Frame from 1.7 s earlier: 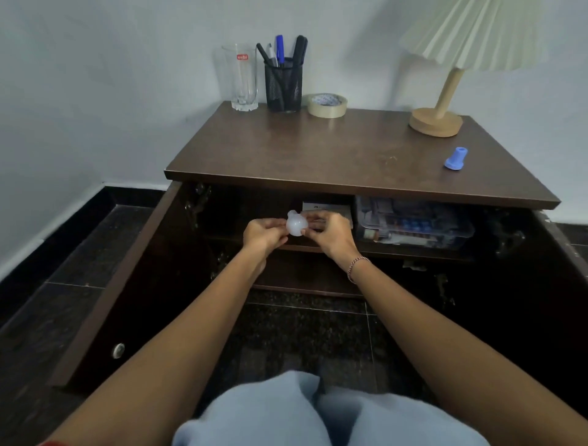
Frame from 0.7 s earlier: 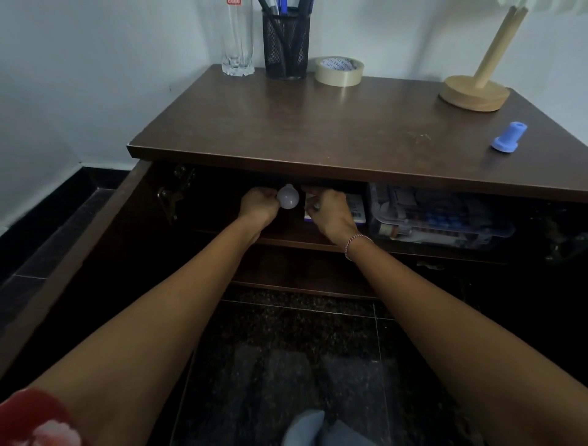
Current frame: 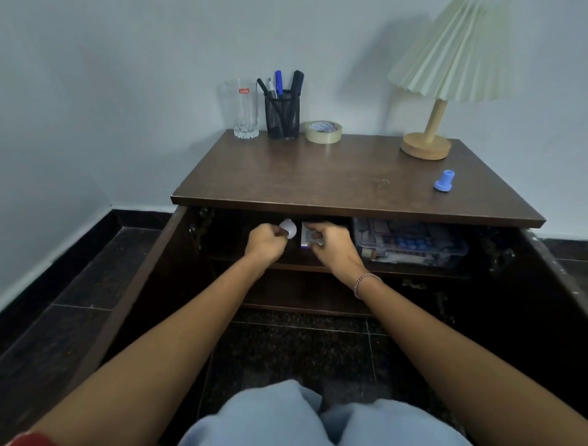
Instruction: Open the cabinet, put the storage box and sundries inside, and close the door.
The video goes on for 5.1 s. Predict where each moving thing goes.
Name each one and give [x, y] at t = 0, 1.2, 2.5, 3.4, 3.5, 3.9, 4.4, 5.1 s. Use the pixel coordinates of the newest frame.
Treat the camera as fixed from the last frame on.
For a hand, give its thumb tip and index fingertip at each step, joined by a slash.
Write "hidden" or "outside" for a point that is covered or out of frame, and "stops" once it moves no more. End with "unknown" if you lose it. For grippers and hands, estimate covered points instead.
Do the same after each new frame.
small blue plastic cap: [445, 181] [445, 181] [370, 178] [293, 245] [290, 247] stops
left hand: [287, 230]/[286, 232] [423, 184]/[422, 171] [371, 170]/[365, 168] [292, 238]/[288, 237] [290, 241]/[285, 240] [287, 244]/[284, 242] [282, 241]/[283, 239] [317, 187]/[322, 193]
right hand: [313, 243]/[306, 220] [462, 177]/[463, 162] [379, 175]/[375, 164] [311, 246]/[298, 236] [305, 250]/[293, 240] [299, 251]/[289, 242] [311, 262]/[309, 241] [351, 203]/[353, 177]

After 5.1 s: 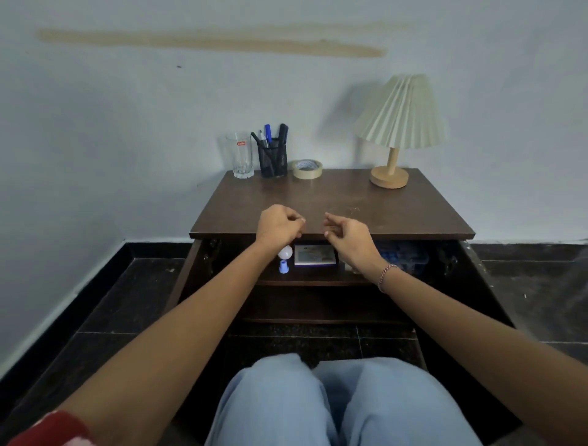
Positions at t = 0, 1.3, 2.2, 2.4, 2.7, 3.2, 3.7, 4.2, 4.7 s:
roll of beige tape: [308, 169] [311, 176] [315, 214] [313, 220] [296, 231] [272, 258] [254, 273] [252, 271] [254, 264]
left hand: [301, 221]/[305, 225] [310, 178]/[302, 173] [297, 216]/[293, 210] [294, 223]/[293, 219] [277, 237]/[276, 234] [252, 267]/[253, 264] [237, 281]/[237, 276] [238, 283]/[235, 278] [236, 270]/[230, 271]
right hand: [327, 232]/[328, 211] [315, 175]/[318, 173] [323, 221]/[333, 212] [324, 223]/[332, 213] [308, 229]/[312, 222] [294, 254]/[291, 249] [275, 256]/[270, 258] [266, 282]/[273, 264] [265, 282]/[261, 266]

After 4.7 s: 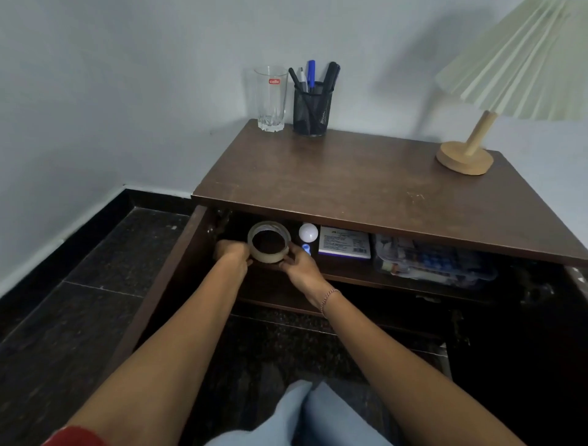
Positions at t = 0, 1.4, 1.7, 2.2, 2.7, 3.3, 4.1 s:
roll of beige tape: [269, 242] [269, 229] [269, 236] stops
brown wooden cabinet door: [175, 285] [175, 285] [175, 285] [175, 285] [182, 336] [203, 350] [245, 313]
brown wooden cabinet door: [533, 359] [533, 359] [533, 359] [533, 359] [536, 389] [502, 375] [462, 333]
left hand: [246, 245]/[239, 244] [266, 262]/[260, 227] [265, 273]/[258, 230] [231, 289]/[213, 237] [180, 303]/[172, 253] [198, 313]/[191, 253] [268, 299]/[221, 274]
right hand: [281, 268]/[278, 247] [285, 272]/[275, 236] [311, 295]/[308, 250] [453, 307]/[468, 263] outside [573, 358]/outside [504, 324]/[544, 335]

